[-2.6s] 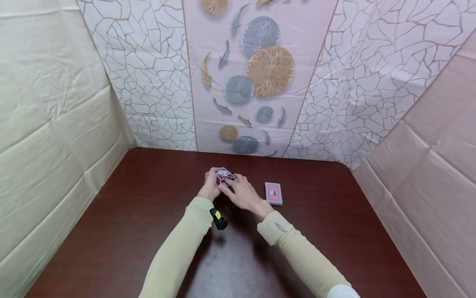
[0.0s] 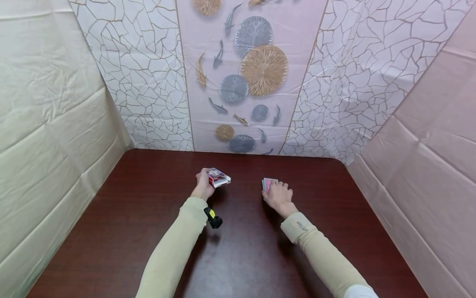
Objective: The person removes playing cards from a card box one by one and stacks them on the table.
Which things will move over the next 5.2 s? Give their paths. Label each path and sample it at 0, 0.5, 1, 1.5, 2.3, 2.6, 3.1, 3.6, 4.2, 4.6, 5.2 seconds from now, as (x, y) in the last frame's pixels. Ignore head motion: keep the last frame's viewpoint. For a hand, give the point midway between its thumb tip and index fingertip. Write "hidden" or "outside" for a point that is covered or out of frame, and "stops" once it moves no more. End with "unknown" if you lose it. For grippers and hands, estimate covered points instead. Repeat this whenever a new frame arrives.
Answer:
pink-backed playing card: hidden hidden hidden hidden hidden (229, 185) (230, 189) (255, 182) (270, 182) stops
right hand: (272, 186) (271, 188) (268, 183) (234, 180) (229, 184) (231, 187) (236, 192) (260, 186) (274, 185) (273, 187) (271, 187)

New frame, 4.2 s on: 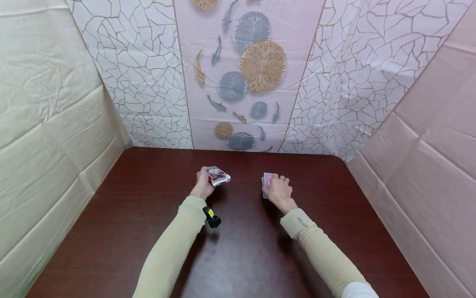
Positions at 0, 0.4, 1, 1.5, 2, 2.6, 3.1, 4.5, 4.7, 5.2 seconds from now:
pink-backed playing card: hidden hidden hidden hidden hidden hidden hidden (234, 187) (242, 184) (267, 178)
left hand: (216, 168) (215, 168) (217, 169) (218, 169) (221, 169) (226, 166) (222, 168) (209, 169) (208, 169) (215, 169)
right hand: (274, 183) (272, 185) (271, 185) (269, 182) (237, 175) (226, 179) (225, 182) (240, 189) (248, 186) (270, 180)

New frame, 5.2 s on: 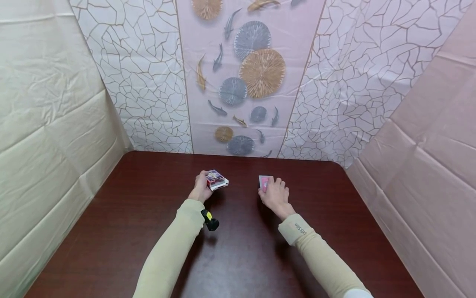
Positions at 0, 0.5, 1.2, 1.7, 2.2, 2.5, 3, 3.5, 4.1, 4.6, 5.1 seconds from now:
right hand: (268, 184) (270, 189) (269, 190) (271, 191) (262, 184) (234, 182) (225, 183) (226, 184) (223, 185) (224, 191) (232, 194)

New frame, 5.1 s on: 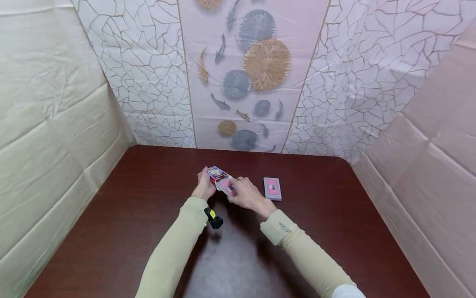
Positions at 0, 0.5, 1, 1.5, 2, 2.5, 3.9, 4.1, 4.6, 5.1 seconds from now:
pink-backed playing card: (226, 185) (257, 176) (273, 181) (268, 183) (267, 182) (269, 189) stops
right hand: (234, 190) (264, 180) (278, 183) (274, 185) (273, 185) (266, 179) (226, 183) (226, 184) (225, 185) (226, 189)

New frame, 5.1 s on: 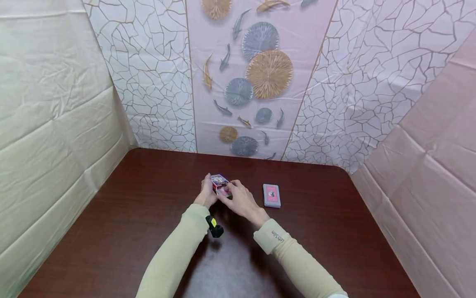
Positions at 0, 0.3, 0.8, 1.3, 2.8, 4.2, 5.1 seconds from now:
pink-backed playing card: (223, 191) (224, 192) (224, 193) (226, 194) (272, 188) (267, 189) (270, 194)
right hand: (226, 194) (226, 193) (226, 196) (228, 195) (274, 189) (272, 191) (222, 187)

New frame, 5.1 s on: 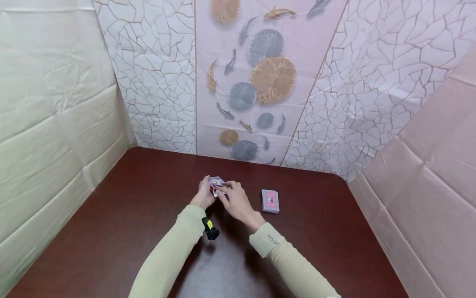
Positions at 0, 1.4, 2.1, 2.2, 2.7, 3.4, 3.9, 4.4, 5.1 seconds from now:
pink-backed playing card: hidden (216, 190) (229, 196) (240, 188) (269, 192) (267, 193) (266, 193) (273, 198) (273, 198)
left hand: (217, 177) (207, 176) (206, 175) (206, 176) (211, 176) (212, 176) (213, 176) (217, 176) (220, 175)
right hand: (222, 190) (220, 197) (236, 198) (247, 193) (273, 193) (272, 196) (272, 196) (248, 183) (226, 189)

